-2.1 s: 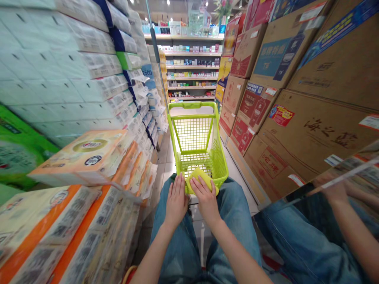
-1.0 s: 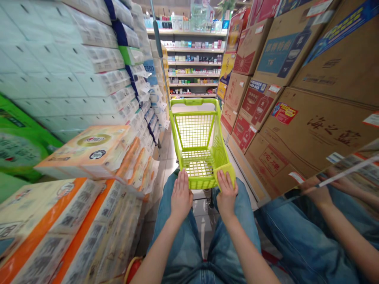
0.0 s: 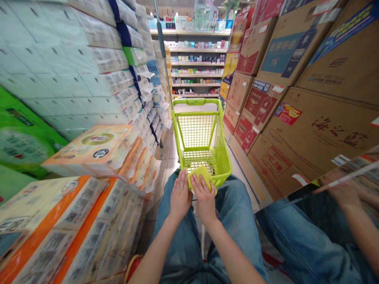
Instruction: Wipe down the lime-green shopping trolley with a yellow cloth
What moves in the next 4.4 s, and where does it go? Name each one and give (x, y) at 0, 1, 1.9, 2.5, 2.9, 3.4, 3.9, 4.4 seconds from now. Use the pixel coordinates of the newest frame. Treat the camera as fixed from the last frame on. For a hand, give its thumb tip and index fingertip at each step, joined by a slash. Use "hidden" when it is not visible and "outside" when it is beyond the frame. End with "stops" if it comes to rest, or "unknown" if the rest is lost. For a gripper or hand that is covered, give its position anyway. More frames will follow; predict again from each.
yellow cloth: (201, 176) (225, 174) (230, 176) (226, 173) (202, 175) (230, 173) (201, 176) (214, 174)
right hand: (200, 192)/(191, 178) (225, 193)/(217, 174) (227, 196)/(222, 174) (226, 191)/(218, 174) (201, 192)/(194, 175) (228, 191)/(221, 171) (200, 193)/(191, 178) (210, 190)/(202, 173)

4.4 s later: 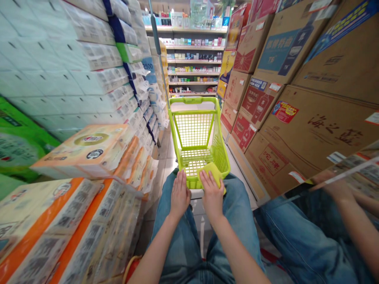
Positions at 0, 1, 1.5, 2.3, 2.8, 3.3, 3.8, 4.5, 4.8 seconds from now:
yellow cloth: (212, 173) (201, 177) (200, 174) (197, 174) (226, 172) (222, 172) (197, 175) (197, 173) (232, 168)
right hand: (208, 190)/(200, 172) (203, 195)/(192, 180) (199, 190)/(191, 174) (195, 192)/(186, 177) (223, 190)/(215, 171) (222, 190)/(213, 173) (194, 193)/(186, 178) (196, 192)/(186, 176) (232, 188)/(224, 169)

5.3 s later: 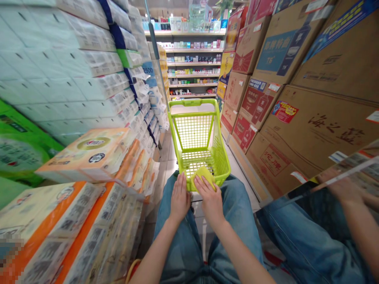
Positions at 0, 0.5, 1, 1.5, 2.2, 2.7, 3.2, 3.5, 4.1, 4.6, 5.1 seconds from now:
yellow cloth: (204, 176) (199, 176) (228, 173) (219, 173) (206, 175) (199, 177) (228, 170) (198, 175) (210, 175) (227, 171) (198, 176)
right hand: (206, 193)/(195, 178) (196, 190)/(188, 177) (225, 189)/(218, 170) (221, 190)/(210, 175) (208, 192)/(197, 178) (199, 193)/(191, 176) (228, 188)/(219, 169) (196, 193)/(186, 177) (207, 190)/(199, 173) (227, 189)/(217, 172) (198, 194)/(187, 179)

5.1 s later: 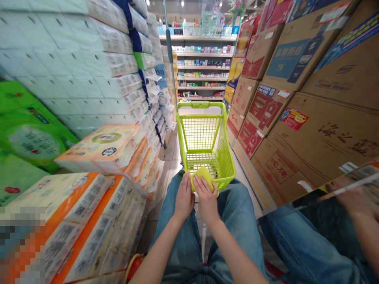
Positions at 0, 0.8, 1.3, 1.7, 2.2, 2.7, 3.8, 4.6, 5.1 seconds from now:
lime-green shopping trolley: (204, 146) (204, 146) (204, 146) (204, 145) (205, 145) (204, 145) (204, 145) (205, 144) (210, 135)
yellow cloth: (203, 176) (204, 178) (215, 177) (217, 177) (201, 178) (227, 177) (208, 177) (226, 166) (202, 153)
left hand: (191, 191)/(191, 176) (190, 191)/(191, 176) (191, 190)/(191, 176) (190, 191)/(191, 176) (191, 190)/(191, 176) (191, 191)/(191, 176) (191, 191)/(191, 176) (186, 182)/(188, 165) (184, 149)/(175, 141)
right hand: (201, 193)/(192, 179) (204, 194)/(194, 180) (211, 195)/(205, 177) (218, 195)/(209, 179) (198, 195)/(191, 179) (223, 194)/(217, 175) (207, 193)/(199, 181) (227, 178)/(219, 170) (196, 159)/(193, 154)

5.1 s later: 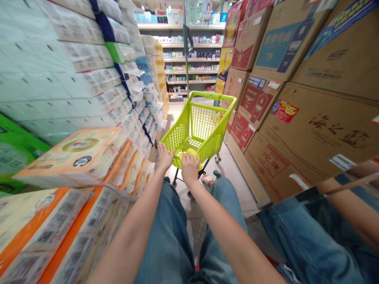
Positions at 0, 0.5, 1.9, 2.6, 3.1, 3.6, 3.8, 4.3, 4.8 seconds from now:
lime-green shopping trolley: (198, 134) (202, 140) (195, 146) (198, 147) (201, 147) (208, 148) (213, 148) stops
yellow cloth: (191, 155) (178, 161) (178, 169) (186, 162) (182, 166) (183, 166) (189, 161) (178, 165) (197, 161)
left hand: (172, 150)/(162, 142) (159, 153)/(156, 143) (170, 194)/(164, 177) (171, 191)/(163, 174) (171, 190)/(166, 173) (170, 187)/(164, 169) (170, 186)/(164, 167) (169, 186)/(164, 168) (173, 185)/(165, 169)
right hand: (184, 161)/(182, 156) (176, 173)/(168, 166) (175, 181)/(165, 173) (191, 175)/(178, 164) (181, 181)/(170, 171) (178, 178)/(170, 168) (190, 173)/(179, 163) (176, 179)/(167, 167) (195, 174)/(186, 161)

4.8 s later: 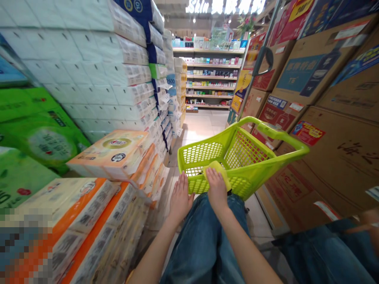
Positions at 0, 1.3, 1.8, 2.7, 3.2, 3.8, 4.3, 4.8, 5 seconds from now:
yellow cloth: (217, 171) (214, 172) (232, 168) (210, 172) (234, 168) (234, 168) (202, 171) (213, 170) (201, 173)
right hand: (214, 184)/(207, 170) (211, 186)/(203, 171) (232, 183)/(223, 167) (208, 186)/(201, 171) (230, 183)/(222, 166) (232, 182)/(224, 166) (204, 184)/(195, 172) (208, 181)/(203, 169) (197, 184)/(190, 173)

